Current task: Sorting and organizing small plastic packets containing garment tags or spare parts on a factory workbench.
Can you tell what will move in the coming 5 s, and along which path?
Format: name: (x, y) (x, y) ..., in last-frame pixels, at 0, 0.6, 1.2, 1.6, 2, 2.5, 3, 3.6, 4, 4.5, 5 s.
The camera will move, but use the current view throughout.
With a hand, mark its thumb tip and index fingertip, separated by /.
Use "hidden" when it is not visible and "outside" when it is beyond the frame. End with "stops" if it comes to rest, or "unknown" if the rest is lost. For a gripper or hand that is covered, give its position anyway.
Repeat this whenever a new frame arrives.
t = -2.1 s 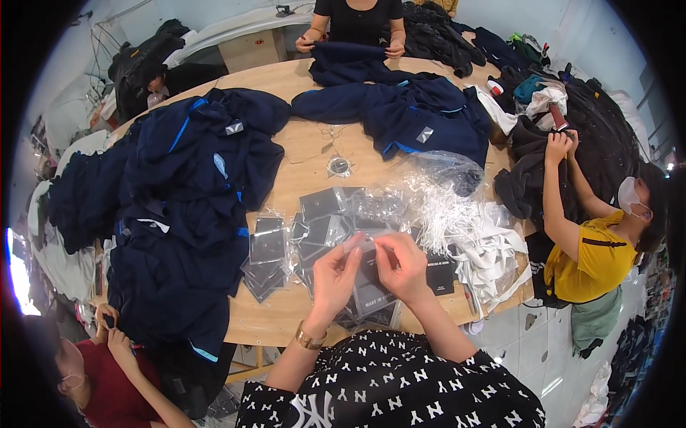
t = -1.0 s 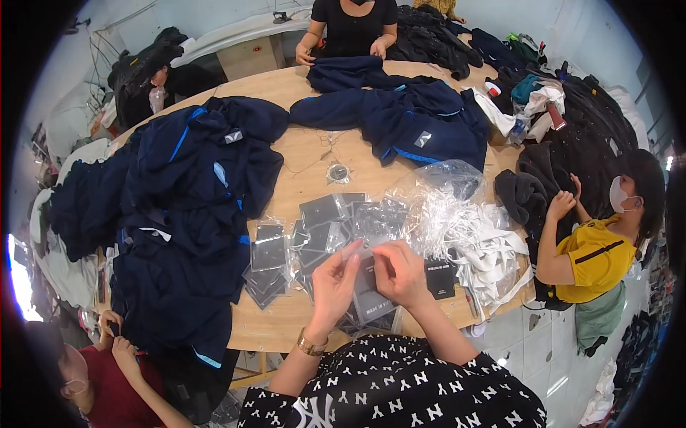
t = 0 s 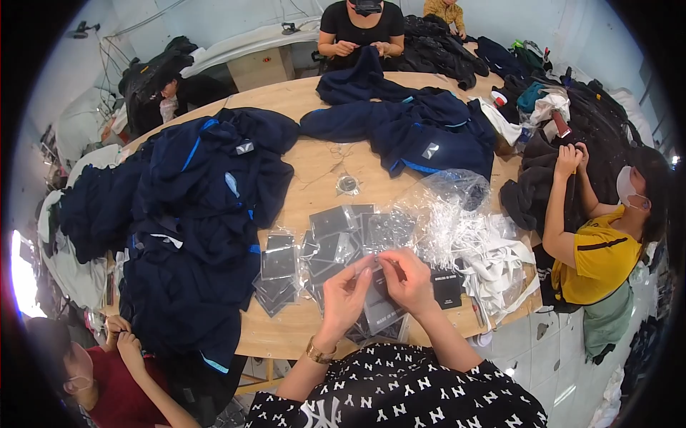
gray tag in clear packet: (381, 302) (381, 298) (366, 294) (373, 296) (374, 301) stops
white tag string: (376, 258) (376, 266) (363, 265) (375, 266) (371, 270) (374, 270) (374, 268) (376, 274) (380, 274) (380, 269) (382, 267)
left hand: (368, 271)/(369, 256) (371, 273)/(377, 266) (325, 258)/(333, 254) (360, 271)/(361, 259) (367, 278)/(359, 259) (373, 279)/(364, 259) (369, 278)/(358, 252) (371, 280)/(366, 248) (375, 280)/(362, 254) (376, 273)/(374, 262) (377, 271)/(374, 264)
right hand: (386, 261)/(385, 253) (383, 269)/(382, 264) (391, 264)/(382, 259) (388, 266)/(379, 260) (381, 270)/(373, 265) (382, 269)/(374, 264) (383, 266)/(375, 261) (382, 273)/(375, 270) (385, 273)/(378, 272) (387, 266)/(381, 262) (387, 265)/(382, 260)

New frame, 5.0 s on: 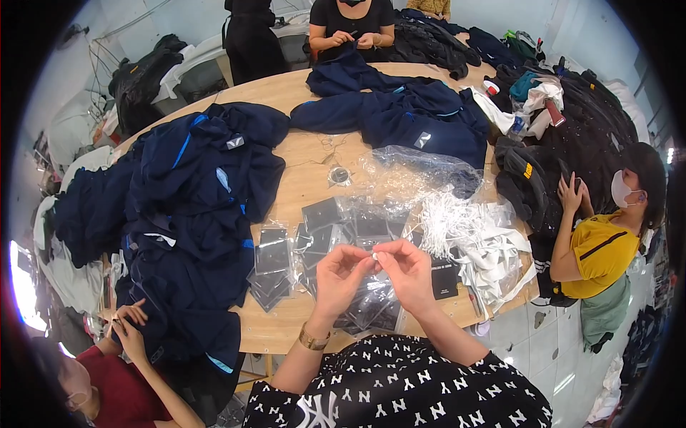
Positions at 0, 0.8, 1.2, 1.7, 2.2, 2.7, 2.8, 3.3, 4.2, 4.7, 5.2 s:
gray tag in clear packet: (371, 295) (371, 294) (353, 274) (249, 262) stops
gray tag in clear packet: hidden hidden hidden (370, 227) (370, 227) (368, 235) (368, 237) (368, 259) (369, 263) (359, 271) (358, 281)
white tag string: (375, 257) (375, 255) (349, 254) hidden hidden hidden hidden hidden hidden hidden hidden
white tag string: hidden hidden hidden hidden hidden (427, 222) (431, 226) (377, 244) (359, 253) (354, 249) (365, 249)
left hand: (370, 261)/(367, 254) (372, 259)/(369, 258) (338, 255)/(338, 254) (306, 248)/(301, 238) (370, 250)/(369, 235) (378, 263)/(372, 255) (376, 264)/(374, 257) (349, 247)/(350, 241) (351, 255)/(358, 250) (310, 245)/(314, 248) (338, 255)/(336, 249)
right hand: (380, 254)/(374, 250) (381, 254)/(376, 250) (387, 246)/(382, 239) (445, 237)/(446, 233) (419, 232)/(414, 228) (430, 223)/(430, 222) (436, 221)/(435, 219) (385, 247)/(385, 245) (365, 259)/(368, 256) (379, 249)/(374, 247) (388, 247)/(370, 240)

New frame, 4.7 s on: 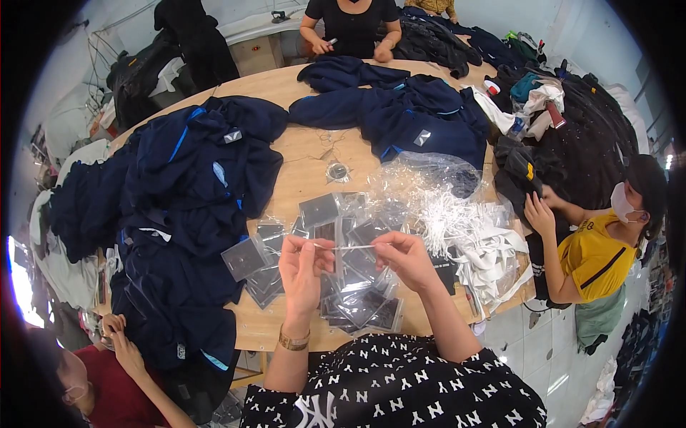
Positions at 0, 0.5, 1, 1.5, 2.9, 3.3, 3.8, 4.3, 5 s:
gray tag in clear packet: (357, 270) (356, 280) (368, 281) (372, 282) (374, 282) (370, 291) stops
white tag string: (353, 247) (364, 248) (373, 251) (373, 252) (374, 249) (379, 250) (379, 249) (379, 247) (381, 252)
left hand: (308, 242)/(312, 246) (336, 253)/(335, 247) (364, 260)/(352, 237) (369, 258)/(353, 236) (373, 256)/(356, 239) (377, 257)/(372, 252) (374, 257)/(375, 249) (374, 256)/(370, 250) (378, 262)/(373, 256)

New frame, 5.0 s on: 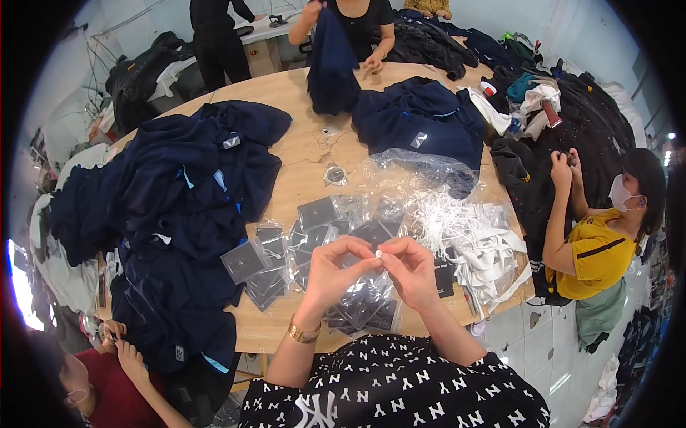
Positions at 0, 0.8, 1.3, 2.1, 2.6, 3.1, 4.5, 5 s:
gray tag in clear packet: (368, 294) (367, 293) (366, 291) (224, 269) (240, 276) stops
gray tag in clear packet: hidden hidden hidden (374, 240) (375, 237) (381, 242) (375, 269) (368, 275)
white tag string: (378, 254) (378, 252) (374, 250) (264, 248) hidden hidden hidden hidden
white tag string: hidden hidden hidden hidden (423, 240) (408, 232) (369, 239) (369, 242)
left hand: (375, 263)/(371, 258) (374, 259)/(372, 255) (369, 257)/(368, 251) (273, 250)/(266, 241) (391, 266)/(382, 241) (369, 237)/(366, 235) (361, 247)/(363, 241) (363, 248)/(361, 233)
right hand: (384, 257)/(380, 251) (384, 254)/(377, 244) (381, 252)/(373, 245) (438, 241)/(440, 240) (428, 235)/(430, 236) (416, 230)/(411, 223) (381, 242)/(381, 237) (374, 246)/(376, 240)

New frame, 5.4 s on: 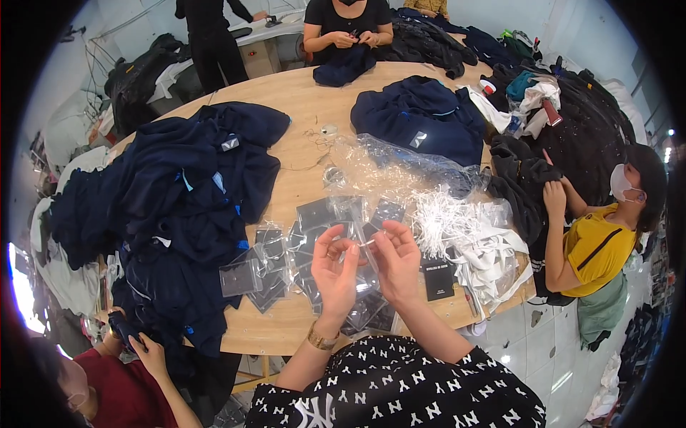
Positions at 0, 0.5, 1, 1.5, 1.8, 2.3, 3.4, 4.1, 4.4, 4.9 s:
gray tag in clear packet: (363, 274) (362, 270) (368, 278) (373, 279) (372, 282) (366, 285) (349, 282) (269, 263) (263, 269) (267, 263)
left hand: (355, 247)/(343, 228) (338, 249)/(319, 229) (362, 252)/(338, 226) (362, 252)/(331, 231) (361, 252)/(330, 233) (361, 253)/(332, 235) (373, 290)/(356, 243) (275, 252)/(251, 234) (278, 248)/(255, 236) unknown
right hand: (380, 236)/(384, 224) (393, 229)/(397, 216) (381, 241)/(379, 231) (377, 242)/(376, 234) (376, 244)/(374, 236) (374, 249)/(368, 244) (366, 246)/(359, 236) (428, 241)/(429, 232) (437, 247)/(439, 239) (424, 239)/(431, 236)

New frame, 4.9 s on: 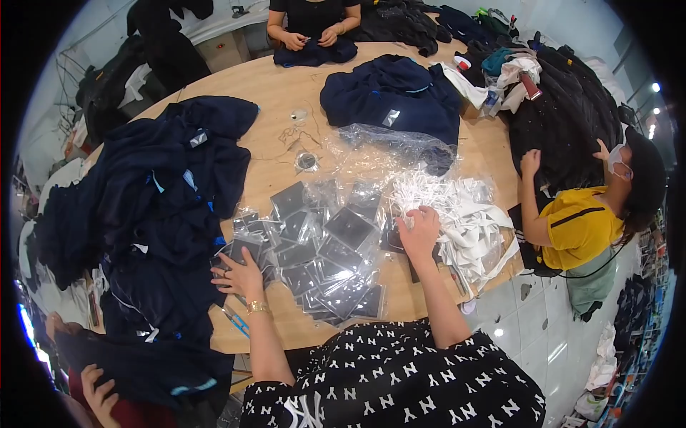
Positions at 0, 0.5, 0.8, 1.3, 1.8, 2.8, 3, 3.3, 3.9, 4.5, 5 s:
gray tag in clear packet: (340, 254) (340, 254) (331, 245) (316, 232) (321, 245) (339, 271) (346, 271) (343, 278) (347, 284) (341, 283) (336, 273)
white tag string: hidden (421, 215) (446, 209) (404, 208) (392, 216) (340, 251) (343, 254) (345, 257) (344, 259) (335, 254) (336, 244)
right hand: (403, 220)/(410, 216) (421, 213)/(423, 215) (454, 202)/(452, 199) (412, 211)/(406, 202) (397, 214)/(392, 210) (347, 253)/(351, 249) (349, 253)/(352, 241) (353, 256)/(351, 246) (349, 260)/(351, 256) (346, 254)/(346, 244) (369, 227)/(362, 234)

